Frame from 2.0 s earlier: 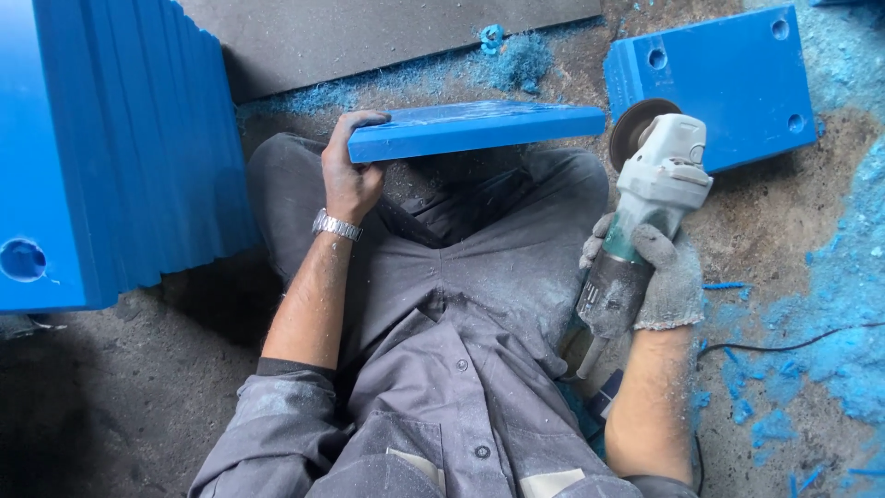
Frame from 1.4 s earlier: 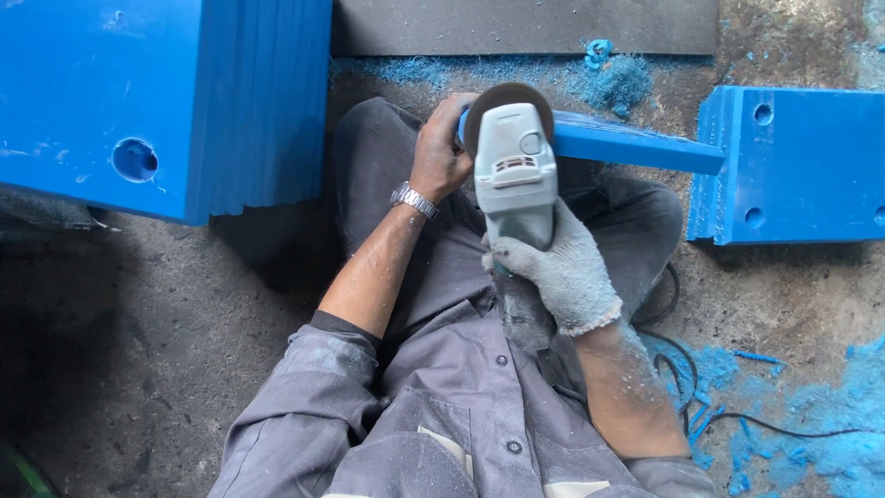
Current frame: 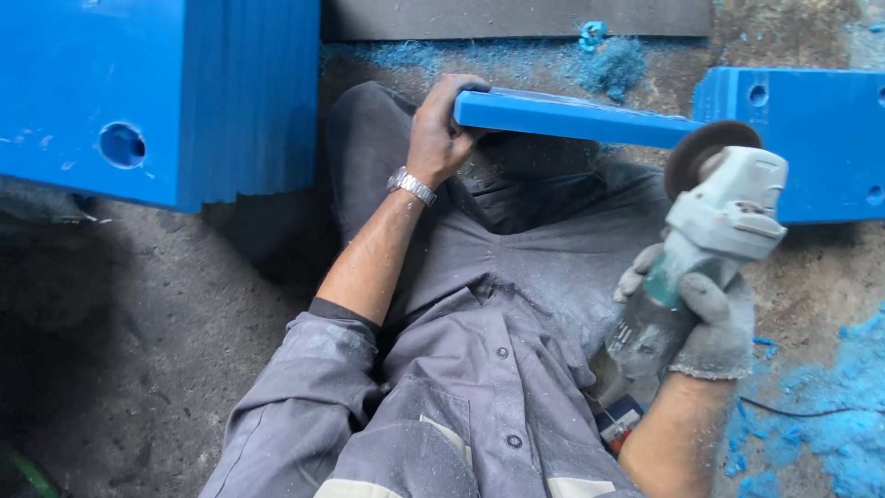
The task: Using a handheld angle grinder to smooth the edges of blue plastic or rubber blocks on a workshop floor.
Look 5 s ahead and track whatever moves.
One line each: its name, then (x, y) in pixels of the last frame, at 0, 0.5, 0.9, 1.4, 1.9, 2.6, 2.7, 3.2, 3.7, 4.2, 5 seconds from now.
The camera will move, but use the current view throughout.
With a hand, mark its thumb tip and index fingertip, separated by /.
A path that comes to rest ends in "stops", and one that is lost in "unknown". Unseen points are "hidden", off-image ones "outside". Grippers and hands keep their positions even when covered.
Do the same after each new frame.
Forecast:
angle grinder: (696, 256) (523, 225) (738, 276) (744, 321) (744, 322) (731, 326) (727, 315) (628, 244) (496, 196) (587, 203) (687, 314)
blue plastic block with four holes: (588, 119) (582, 125) (574, 127) (605, 75) (565, 90) (573, 107) (577, 105) (584, 105) (592, 106) (588, 105) (584, 113)
left hand: (481, 120)/(480, 83) (483, 130)/(478, 89) (467, 128)/(481, 94) (620, 79)/(621, 33) (643, 114)/(678, 82) (579, 117)/(594, 80) (543, 113)/(542, 64) (488, 112)/(454, 76) (485, 117)/(457, 80) (486, 118)/(458, 82) (468, 99)/(452, 66)
right hand: (684, 279)/(681, 223) (519, 234)/(514, 208) (776, 265)/(730, 245) (792, 312)/(760, 295) (792, 324)/(756, 298) (750, 354)/(716, 311) (746, 345)/(721, 299) (646, 283)/(628, 216) (494, 208)/(480, 173) (597, 206)/(570, 177) (697, 310)/(714, 303)

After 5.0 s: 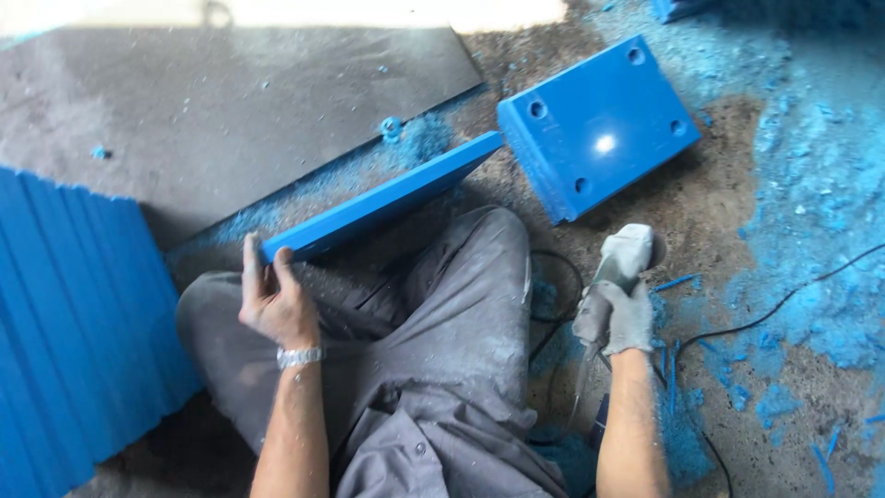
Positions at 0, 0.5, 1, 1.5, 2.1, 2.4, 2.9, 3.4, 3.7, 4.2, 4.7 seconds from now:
angle grinder: (613, 281) (637, 247) (630, 237) (616, 222) (604, 242) stops
blue plastic block with four holes: (387, 202) (401, 181) (409, 171) (405, 178) (425, 182) (423, 211) (315, 244) outside outside outside outside
left hand: (282, 251)/(252, 236) (280, 238)/(257, 244) (281, 238)/(258, 237) (313, 237)/(285, 229) (302, 239)/(312, 231) (322, 260)/(331, 252) (303, 369)/(244, 322) outside outside outside (20, 457)/outside
right hand: (602, 283)/(616, 266) (604, 264)/(652, 253) (601, 258)/(651, 237) (597, 255)/(640, 228) (566, 175)/(567, 171) (529, 135)/(513, 142) (497, 222)/(473, 181) (139, 277)/(115, 225) outside/(14, 189) outside (183, 222)/(193, 210)

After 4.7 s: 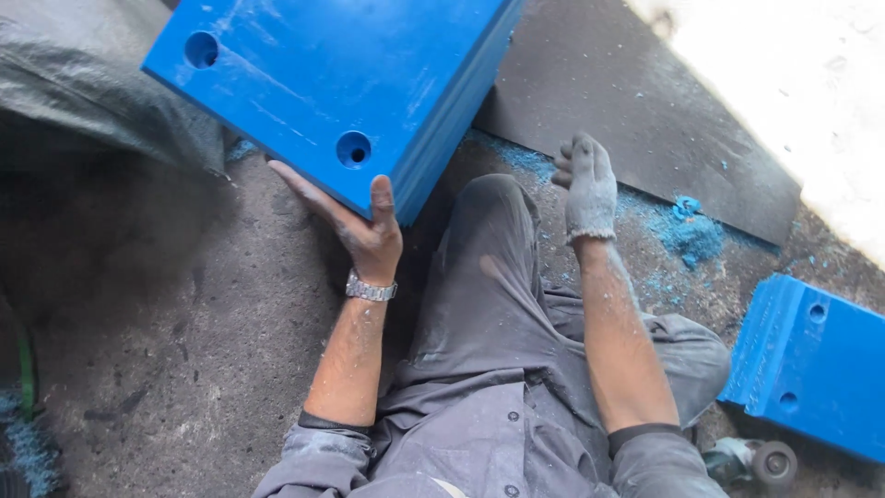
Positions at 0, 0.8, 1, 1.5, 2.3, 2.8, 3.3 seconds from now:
blue plastic block with four holes: (339, 62) (412, 109) (432, 121) (482, 153) stops
blue plastic block with four holes: (837, 371) (837, 371) (837, 371) (818, 379) (613, 300) (656, 265) (669, 262)
left hand: (385, 188)/(279, 176) (662, 372)/(669, 356) (644, 386)/(647, 373) (692, 353)/(685, 331) (591, 328)/(571, 305) (674, 299)/(641, 234) (677, 286)/(686, 248)
right hand: (585, 142)/(580, 135) (770, 390)/(818, 422) (750, 395)/(803, 424) (752, 434)/(787, 447) (669, 424)/(684, 398) (776, 349)/(792, 329) (785, 321)/(834, 303)

